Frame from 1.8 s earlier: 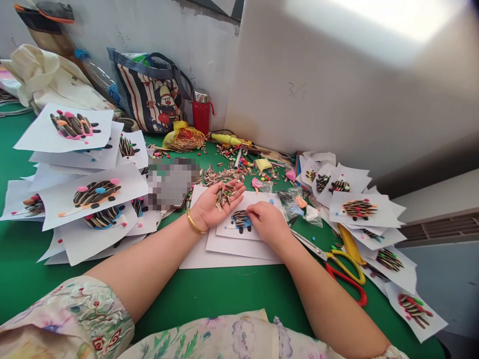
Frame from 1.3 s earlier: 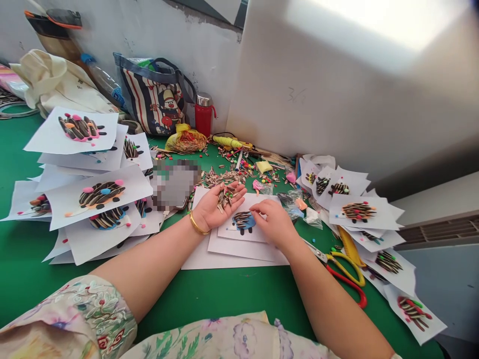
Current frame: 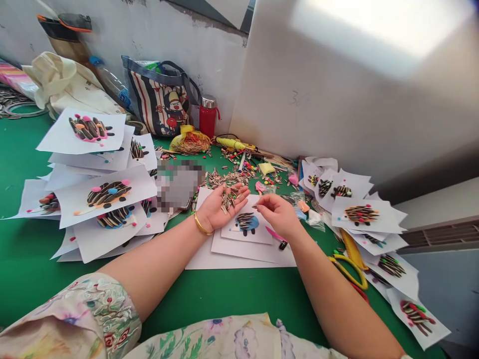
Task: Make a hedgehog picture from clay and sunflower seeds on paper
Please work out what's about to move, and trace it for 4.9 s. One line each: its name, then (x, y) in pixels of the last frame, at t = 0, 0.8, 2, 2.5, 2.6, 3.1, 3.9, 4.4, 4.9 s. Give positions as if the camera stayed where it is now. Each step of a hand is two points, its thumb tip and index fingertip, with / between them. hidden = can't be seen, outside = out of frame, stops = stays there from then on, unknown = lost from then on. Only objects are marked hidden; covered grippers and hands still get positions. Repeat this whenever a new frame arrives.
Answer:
striped sunflower seed: hidden hidden hidden hidden hidden (243, 184) (237, 176) (255, 199) (256, 222)
left hand: (228, 185)/(240, 184) (228, 184)/(240, 183) (227, 184)/(241, 184) (230, 184)/(242, 182) (231, 185)/(242, 182) (230, 186)/(237, 186) (232, 186)/(234, 190) stops
right hand: (258, 206)/(256, 206) (259, 219)/(255, 220) (247, 209)/(244, 211) (241, 201)/(241, 203) (244, 199)/(242, 200) (246, 186)/(246, 188) (247, 184)/(239, 180) (259, 200)/(258, 202) (262, 225)/(257, 226)

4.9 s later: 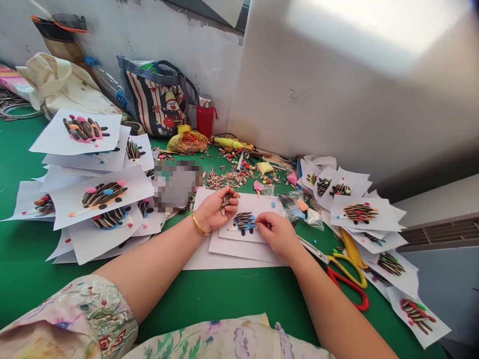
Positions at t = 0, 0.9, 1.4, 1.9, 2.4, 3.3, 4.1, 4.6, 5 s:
striped sunflower seed: hidden hidden hidden hidden hidden hidden hidden (241, 197) (254, 227)
left hand: (231, 187)/(231, 191) (230, 187)/(231, 191) (224, 185)/(236, 186) stops
right hand: (260, 225)/(256, 226) (251, 224)/(248, 227) (252, 215)/(247, 215) (230, 203)/(227, 206) (262, 213)/(255, 211) (256, 222)/(251, 223) (236, 206)/(232, 206) (248, 199)/(242, 199) (259, 228)/(256, 228)

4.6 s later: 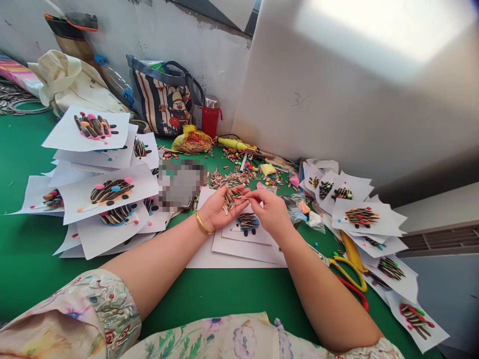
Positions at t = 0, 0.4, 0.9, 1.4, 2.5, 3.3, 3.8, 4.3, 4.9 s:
striped sunflower seed: (245, 197) (257, 227) (253, 226) (251, 226) hidden hidden hidden hidden hidden
right hand: (252, 200)/(246, 200) (262, 228)/(259, 229) (257, 228)/(253, 229) (255, 227)/(251, 230) (241, 193)/(235, 193) (263, 216)/(257, 216) (260, 215)/(254, 217) (251, 203)/(245, 203) (239, 195)/(235, 197)

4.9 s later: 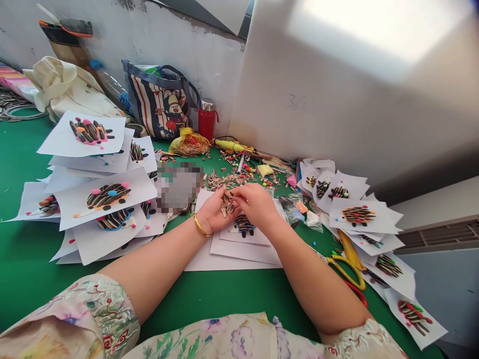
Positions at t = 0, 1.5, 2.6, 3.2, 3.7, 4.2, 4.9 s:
striped sunflower seed: hidden hidden (258, 208) (256, 219) (254, 219) hidden hidden
right hand: (236, 197)/(232, 199) (243, 193)/(238, 195) (264, 211)/(259, 211) (261, 221)/(255, 221) (259, 220)/(253, 220) (233, 204)/(229, 204) (228, 199)/(222, 198)

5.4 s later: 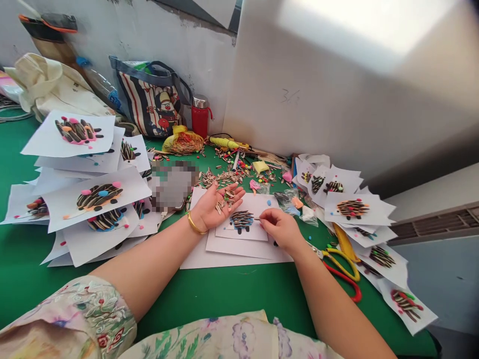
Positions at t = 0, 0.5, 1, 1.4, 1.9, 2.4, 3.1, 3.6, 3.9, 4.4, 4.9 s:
handful of sunflower seeds: (223, 200) (223, 201) (223, 200) (224, 199) (224, 201) (217, 189) hidden hidden hidden hidden hidden
left hand: (217, 182)/(236, 185) (218, 182)/(236, 184) (217, 182)/(235, 185) (217, 182)/(235, 184) (218, 182)/(237, 183) (212, 174)/(224, 172) (221, 162)/(222, 159) (227, 164)/(227, 163) (229, 170)/(232, 166) (233, 165)/(232, 161) (231, 164)/(231, 163)
right hand: (263, 219)/(260, 218) (258, 221)/(254, 222) (256, 221)/(251, 222) (250, 209)/(245, 210) (240, 188)/(236, 189) (273, 207)/(268, 207) (273, 211)/(268, 211) (272, 211)/(267, 212) (272, 212)/(266, 213) (271, 213)/(265, 213) (262, 221)/(258, 223)

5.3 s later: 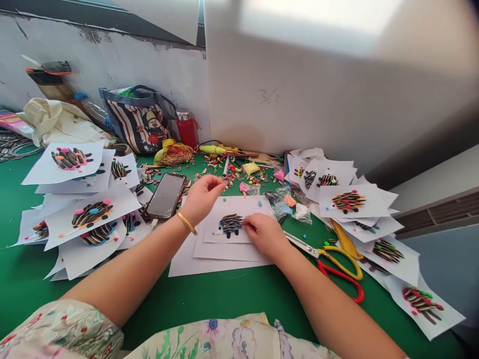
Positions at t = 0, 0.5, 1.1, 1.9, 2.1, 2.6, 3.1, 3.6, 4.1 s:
left hand: (224, 184)/(223, 186) (220, 210)/(219, 211) (221, 213)/(223, 213) (227, 219)/(227, 214) (220, 210)/(220, 208) (220, 210)/(220, 209) (221, 212)/(221, 209) (220, 215)/(227, 212) (221, 218)/(230, 210)
right hand: (248, 226)/(242, 226) (248, 226)/(242, 227) (245, 225)/(240, 226) (249, 220)/(244, 218) (252, 222)/(243, 215) (244, 227)/(240, 227) (243, 227)/(238, 227) (242, 226)/(237, 227) (247, 226)/(235, 212)

